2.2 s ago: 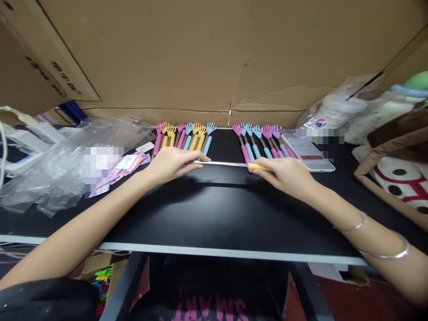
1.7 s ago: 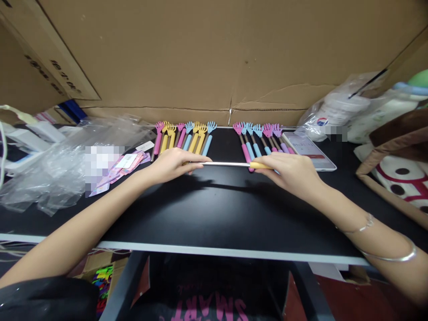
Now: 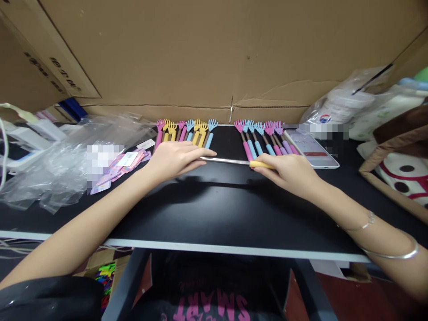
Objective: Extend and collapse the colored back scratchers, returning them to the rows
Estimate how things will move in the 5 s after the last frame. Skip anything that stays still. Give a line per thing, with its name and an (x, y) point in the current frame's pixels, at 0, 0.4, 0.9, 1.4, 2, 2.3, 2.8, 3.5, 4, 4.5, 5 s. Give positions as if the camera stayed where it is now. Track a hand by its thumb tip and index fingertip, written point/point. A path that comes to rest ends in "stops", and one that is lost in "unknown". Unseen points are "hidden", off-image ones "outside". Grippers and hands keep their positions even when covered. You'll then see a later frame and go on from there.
yellow telescopic back scratcher: (234, 161) (234, 161) (237, 156) (236, 158) (235, 160) (236, 151) (232, 153) (231, 157) (230, 150) stops
left hand: (207, 161)/(209, 154) (202, 162)/(202, 158) (205, 156)/(205, 152) (206, 156)/(207, 150) (207, 157)/(207, 153) (202, 153)/(201, 151) (202, 152)/(200, 149) (203, 154)/(202, 151) (198, 151)/(198, 149) (201, 151)/(201, 150) (201, 152)/(201, 148)
right hand: (254, 168)/(255, 167) (256, 167)/(260, 163) (259, 163)/(262, 162) (256, 165)/(257, 164) (254, 166)/(255, 168) (265, 155)/(269, 155) (262, 158)/(264, 161) (260, 157)/(263, 170) (269, 147)/(270, 150) (266, 148)/(267, 152) (265, 148)/(266, 153)

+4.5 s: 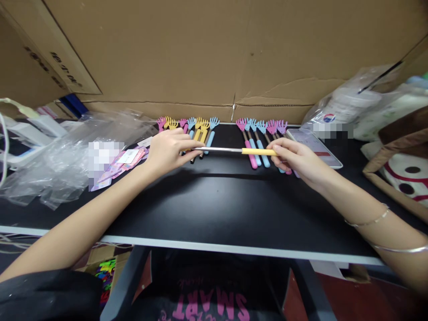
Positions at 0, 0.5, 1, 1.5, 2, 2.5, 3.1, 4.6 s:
yellow telescopic back scratcher: (231, 150) (231, 151) (230, 151) (230, 151) (231, 153) (234, 154) (232, 157) (231, 162)
left hand: (202, 149)/(202, 148) (203, 150)/(202, 146) (203, 150)/(202, 148) (202, 150)/(202, 148) (204, 152)/(205, 149) (205, 155)/(207, 150) (207, 156)/(210, 152) (208, 160)/(209, 157)
right hand: (269, 147)/(269, 151) (268, 147)/(268, 152) (268, 146)/(266, 151) (264, 151)/(263, 156) (267, 149)/(264, 153) (266, 152)/(263, 154) (262, 150)/(259, 158) (255, 164)/(255, 165)

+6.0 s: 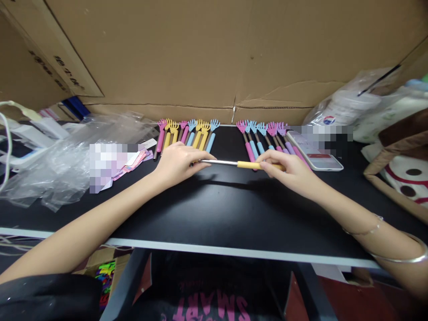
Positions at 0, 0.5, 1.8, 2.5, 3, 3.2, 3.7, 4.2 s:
right hand: (258, 166)/(258, 169) (257, 168)/(256, 169) (264, 161)/(265, 165) (261, 162)/(268, 171) (260, 162)/(264, 169) (260, 163)/(262, 167) stops

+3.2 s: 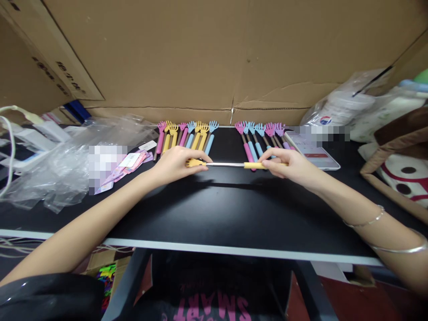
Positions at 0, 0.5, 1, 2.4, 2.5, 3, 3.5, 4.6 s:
yellow telescopic back scratcher: (235, 165) (236, 165) (235, 165) (236, 168) (239, 167) (235, 176) stops
left hand: (207, 167)/(207, 164) (207, 169)/(208, 166) (207, 168)/(207, 165) (207, 175)/(208, 168) (206, 177)/(209, 168) (201, 178)/(203, 172) (202, 181)/(204, 174) (197, 181)/(204, 174)
right hand: (258, 163)/(260, 167) (257, 169)/(259, 166) (257, 169)/(258, 167) (257, 174)/(259, 167) (262, 174)/(262, 163) (265, 184)/(264, 180) stops

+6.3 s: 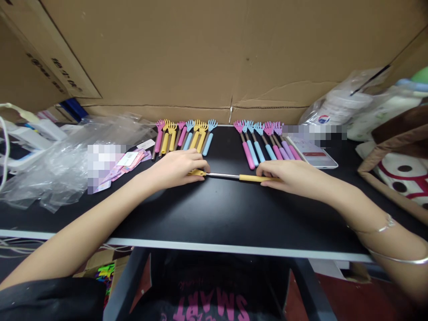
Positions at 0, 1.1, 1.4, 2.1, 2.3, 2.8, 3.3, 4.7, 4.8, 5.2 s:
yellow telescopic back scratcher: (232, 177) (235, 165) (236, 163) (236, 152) (238, 153) (244, 153) (243, 135) (232, 148) stops
left hand: (204, 176)/(204, 173) (214, 165)/(216, 162) (208, 159)/(209, 155) (193, 151)/(191, 149) (191, 152)/(189, 151) (176, 154)/(172, 161) (138, 144)/(139, 142) (173, 151)/(178, 150) stops
right hand: (263, 182)/(264, 180) (250, 168)/(247, 167) (256, 165)/(254, 163) (275, 158)/(277, 159) (278, 161)/(281, 165) (309, 162)/(312, 170) (341, 153)/(342, 151) (275, 154)/(271, 153) stops

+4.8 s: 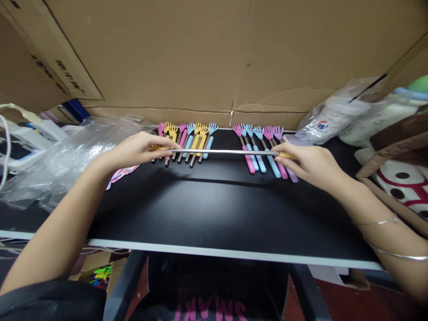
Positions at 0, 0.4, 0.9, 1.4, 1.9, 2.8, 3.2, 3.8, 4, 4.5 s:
yellow telescopic back scratcher: (231, 152) (232, 153) (232, 165) (236, 170) (229, 175) (228, 169) (229, 171) (241, 157) (242, 158) (241, 151)
left hand: (174, 154)/(179, 153) (176, 153)/(181, 151) (186, 157)/(191, 156) (209, 169)/(212, 166) (214, 173)/(214, 173) (211, 169)/(209, 168) (213, 171)/(209, 170) (196, 158)/(192, 158) (192, 158)/(188, 159) (174, 154)/(167, 158)
right hand: (276, 159)/(270, 156) (275, 160)/(271, 159) (274, 174)/(272, 181) (258, 174)/(256, 173) (234, 175)/(233, 173) (237, 171)/(239, 169) (234, 174)/(231, 171) (251, 161)/(253, 161) (261, 160)/(262, 164) unknown

